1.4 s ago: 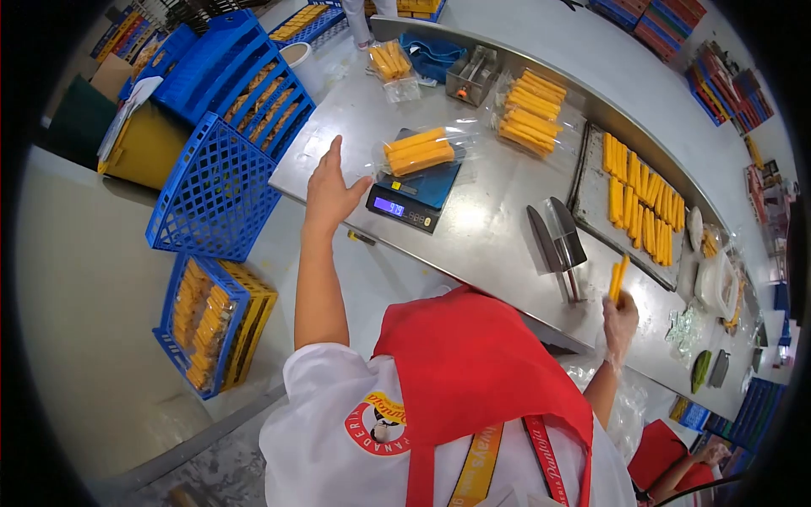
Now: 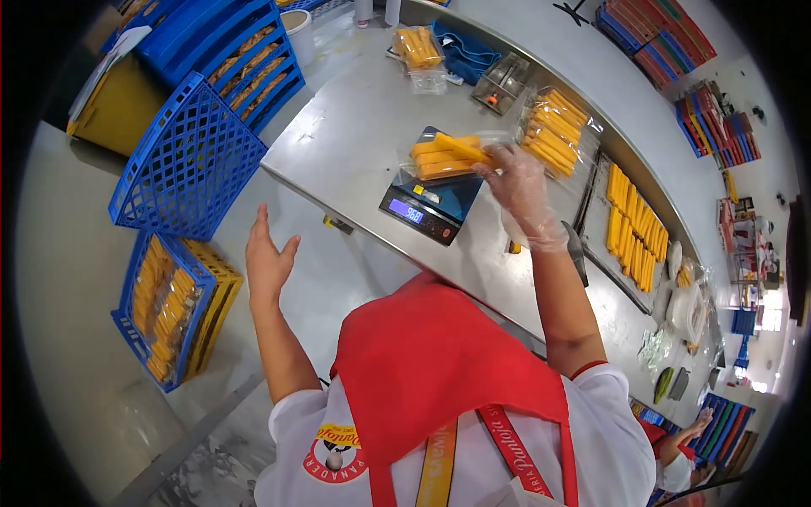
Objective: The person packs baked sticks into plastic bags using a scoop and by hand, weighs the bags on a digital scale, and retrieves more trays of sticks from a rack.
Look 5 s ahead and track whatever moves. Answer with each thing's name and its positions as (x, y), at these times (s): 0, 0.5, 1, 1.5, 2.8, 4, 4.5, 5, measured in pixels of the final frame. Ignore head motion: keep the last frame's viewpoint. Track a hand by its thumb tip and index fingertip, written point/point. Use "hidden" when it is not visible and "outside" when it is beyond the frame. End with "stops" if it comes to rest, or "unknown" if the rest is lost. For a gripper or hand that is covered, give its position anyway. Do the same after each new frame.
clear plastic bag of baked sticks: (445, 160) (445, 160) (445, 160) (457, 159) (462, 285) (483, 295) (549, 181) (550, 177)
yellow baked stick: (465, 150) (469, 153) (468, 152) (555, 160) (498, 276) hidden hidden hidden
metal scoop: (575, 251) (575, 251) (575, 251) (575, 251) (575, 251) (575, 251) (575, 251) (564, 288)
left hand: (294, 240)/(262, 204) (289, 242)/(258, 209) (346, 187)/(318, 123) (440, 177)/(457, 129) (463, 286)/(480, 267) (497, 288)/(505, 276) (551, 194)/(576, 170) (552, 203)/(576, 174)
right hand: (487, 168)/(492, 153) (517, 171)/(524, 160) (494, 169)/(500, 150) (563, 175)/(567, 159) (533, 290)/(521, 269) (563, 283)/(552, 283) (596, 293)/(600, 287) (574, 320)/(586, 314)

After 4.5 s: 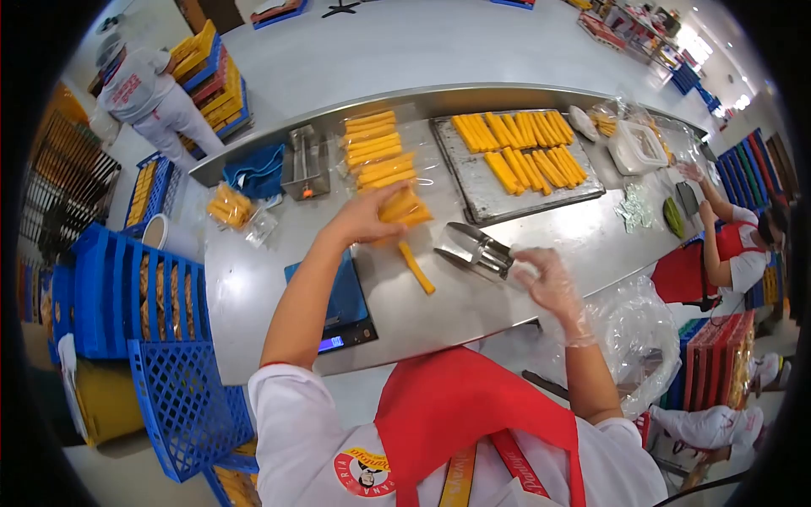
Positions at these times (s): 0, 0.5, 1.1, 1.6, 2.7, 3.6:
metal scoop: (476, 251) (496, 268) (511, 255) stops
left hand: (402, 233)/(407, 186) (415, 233)/(411, 187) (403, 426)/(397, 404) (276, 497)/(257, 482) (132, 355)/(128, 343) (172, 271)/(177, 268)
right hand: (516, 268)/(517, 256) (529, 289)/(537, 273) (500, 343)/(503, 325) (302, 442)/(296, 439) (204, 272)/(210, 274) (198, 250)/(197, 262)

